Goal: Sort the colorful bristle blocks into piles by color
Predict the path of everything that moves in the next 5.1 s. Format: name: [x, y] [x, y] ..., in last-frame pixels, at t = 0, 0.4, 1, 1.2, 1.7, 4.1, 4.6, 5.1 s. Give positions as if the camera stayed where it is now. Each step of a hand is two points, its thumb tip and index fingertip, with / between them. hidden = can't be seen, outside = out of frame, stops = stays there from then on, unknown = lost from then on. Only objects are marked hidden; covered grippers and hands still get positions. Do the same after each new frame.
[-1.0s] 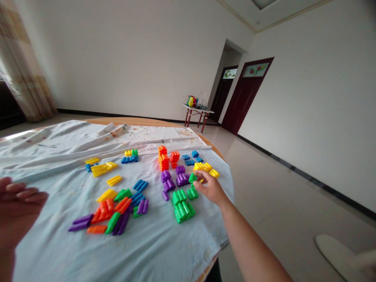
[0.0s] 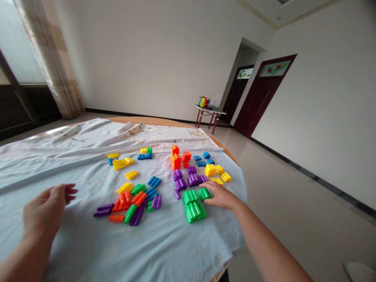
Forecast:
orange bristle block: [125, 200] [125, 200] [125, 200] [125, 200] [120, 203] [186, 154] stops
right hand: [207, 202]/[199, 187] [207, 201]/[199, 189] [136, 207]/[144, 188] [126, 210]/[133, 192] [117, 207]/[112, 202] [190, 155]/[183, 152] [191, 155]/[185, 150] [190, 153]/[185, 148]

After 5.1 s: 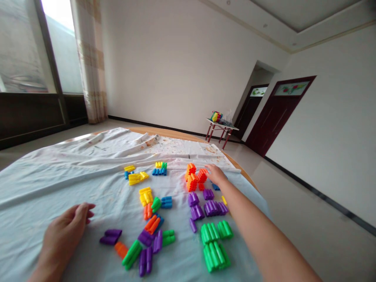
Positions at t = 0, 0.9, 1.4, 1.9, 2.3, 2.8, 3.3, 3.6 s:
orange bristle block: [147, 211] [149, 214] [144, 210] [183, 183] [207, 183] [204, 186] stops
right hand: [209, 173]/[204, 167] [148, 222]/[145, 217] [134, 222]/[143, 210] [179, 192]/[182, 185] [209, 186]/[212, 184] [207, 185]/[209, 188] [203, 191]/[207, 190] [204, 193]/[208, 192]

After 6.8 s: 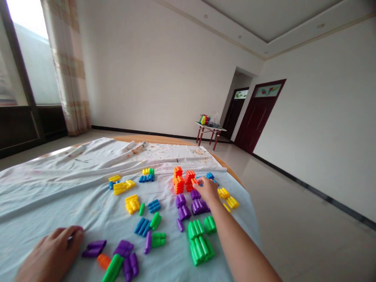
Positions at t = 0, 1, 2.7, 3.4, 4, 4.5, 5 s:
green bristle block: [156, 221] [158, 221] [213, 241] [210, 242] [210, 245] stops
green bristle block: [159, 240] [159, 240] [159, 240] [159, 240] [159, 240] [160, 257] [164, 256]
right hand: [194, 184]/[196, 183] [160, 220]/[150, 219] [215, 251]/[214, 237] [217, 243]/[212, 238] [172, 247]/[165, 238] [166, 256]/[153, 253] [165, 269]/[160, 246]

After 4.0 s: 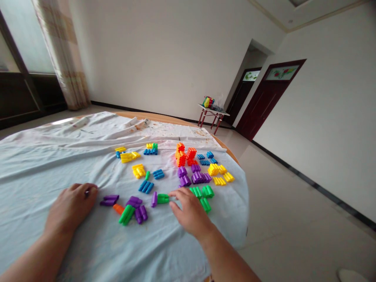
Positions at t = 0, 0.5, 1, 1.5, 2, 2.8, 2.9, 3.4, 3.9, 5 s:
green bristle block: [163, 199] [162, 211] [166, 210] [198, 204] stops
green bristle block: [126, 215] [126, 215] [126, 215] [126, 215] [126, 215] [125, 220] [126, 217] [158, 210] [157, 212] [205, 202]
right hand: [173, 203]/[168, 196] [168, 210]/[157, 207] [167, 218]/[163, 202] [205, 210]/[195, 200] [205, 210]/[196, 201] [129, 216]/[122, 215] [132, 216]/[126, 213] [166, 211]/[161, 204] [159, 220]/[153, 205] [214, 206]/[206, 192]

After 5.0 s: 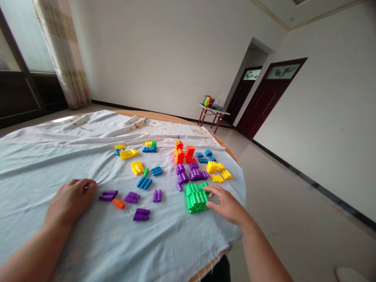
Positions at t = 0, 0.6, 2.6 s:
purple bristle block: [142, 215] [138, 217] [192, 170]
right hand: [210, 201]/[203, 188] [138, 221]/[133, 213] [190, 172]/[183, 166]

